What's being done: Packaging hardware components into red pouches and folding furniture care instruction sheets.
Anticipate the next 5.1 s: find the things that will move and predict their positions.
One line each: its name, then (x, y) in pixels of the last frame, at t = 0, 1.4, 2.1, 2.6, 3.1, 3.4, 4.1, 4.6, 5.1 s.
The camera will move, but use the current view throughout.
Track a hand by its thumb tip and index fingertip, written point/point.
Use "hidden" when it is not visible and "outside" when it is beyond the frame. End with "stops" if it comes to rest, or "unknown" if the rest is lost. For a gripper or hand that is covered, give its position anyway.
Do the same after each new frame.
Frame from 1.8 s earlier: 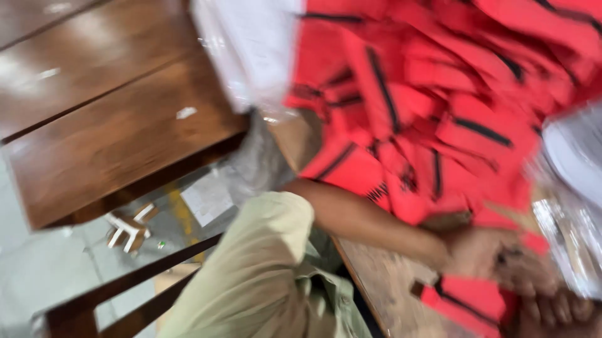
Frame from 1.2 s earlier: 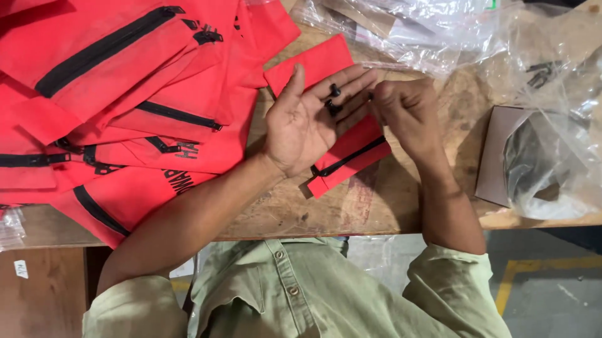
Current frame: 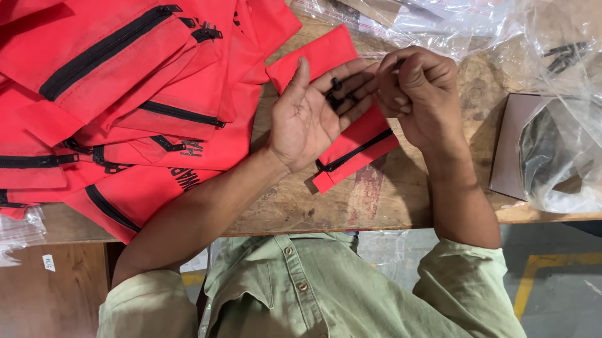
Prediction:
small set of black screws: (339, 94) (339, 94) (339, 92) (350, 97) (358, 93) (358, 93) (348, 95) (339, 86) (340, 83)
handful of black screws: (399, 66) (410, 66) (396, 92) (460, 74) outside hidden hidden hidden hidden
left hand: (297, 58)/(364, 63) (301, 58)/(367, 60) (304, 58)/(365, 64) (313, 61)/(376, 66) (327, 53)/(382, 62) (326, 54)/(380, 63) (316, 55)/(371, 63) (293, 48)/(364, 49) (295, 50)/(361, 47)
right hand: (417, 63)/(383, 78) (423, 46)/(405, 20) (365, 83)/(358, 76) (494, 55)/(470, 60) outside outside outside (406, 140)/(413, 110) (334, 114)/(353, 67)

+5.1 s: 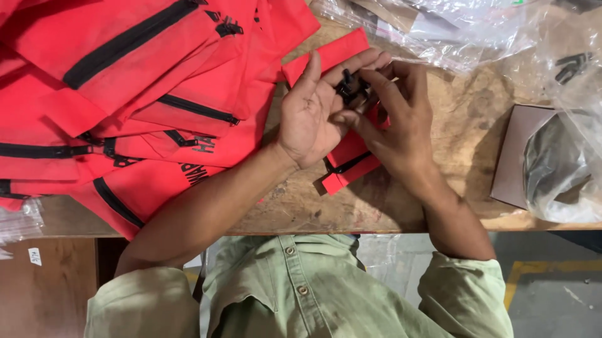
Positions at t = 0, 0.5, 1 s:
small set of black screws: (351, 87) (348, 90) (372, 104)
left hand: (307, 55)/(372, 53) (306, 57)/(372, 60) (354, 98)/(393, 67)
right hand: (343, 118)/(363, 73) (370, 108)/(370, 78) (392, 83)/(358, 80)

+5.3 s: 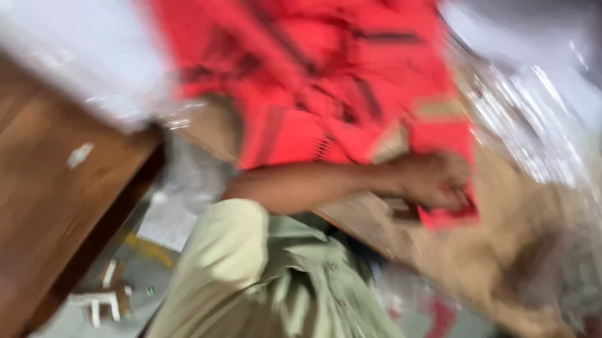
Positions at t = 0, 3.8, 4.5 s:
red zippered hardware pouch: (444, 169) (446, 131) (499, 125)
left hand: (457, 204)/(447, 189) (426, 185)/(445, 187) (463, 169)/(474, 168)
right hand: (532, 264)/(537, 255) (453, 184)/(454, 177) (480, 169)/(487, 163)

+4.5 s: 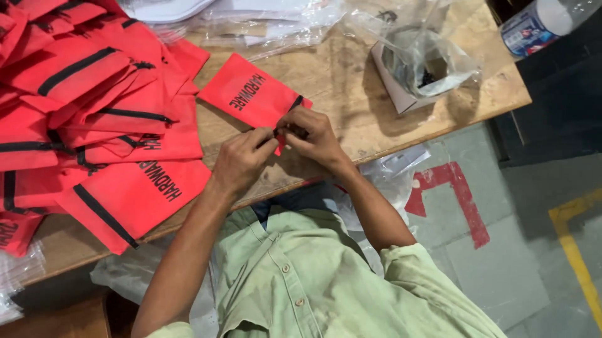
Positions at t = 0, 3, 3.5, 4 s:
red zippered hardware pouch: (254, 99) hidden outside hidden
left hand: (270, 147)/(274, 140) (258, 125)/(244, 100) (263, 124)/(253, 103) (247, 130)/(247, 117)
right hand: (286, 132)/(283, 125) (274, 1)/(283, 7) outside (190, 226)/(170, 244)

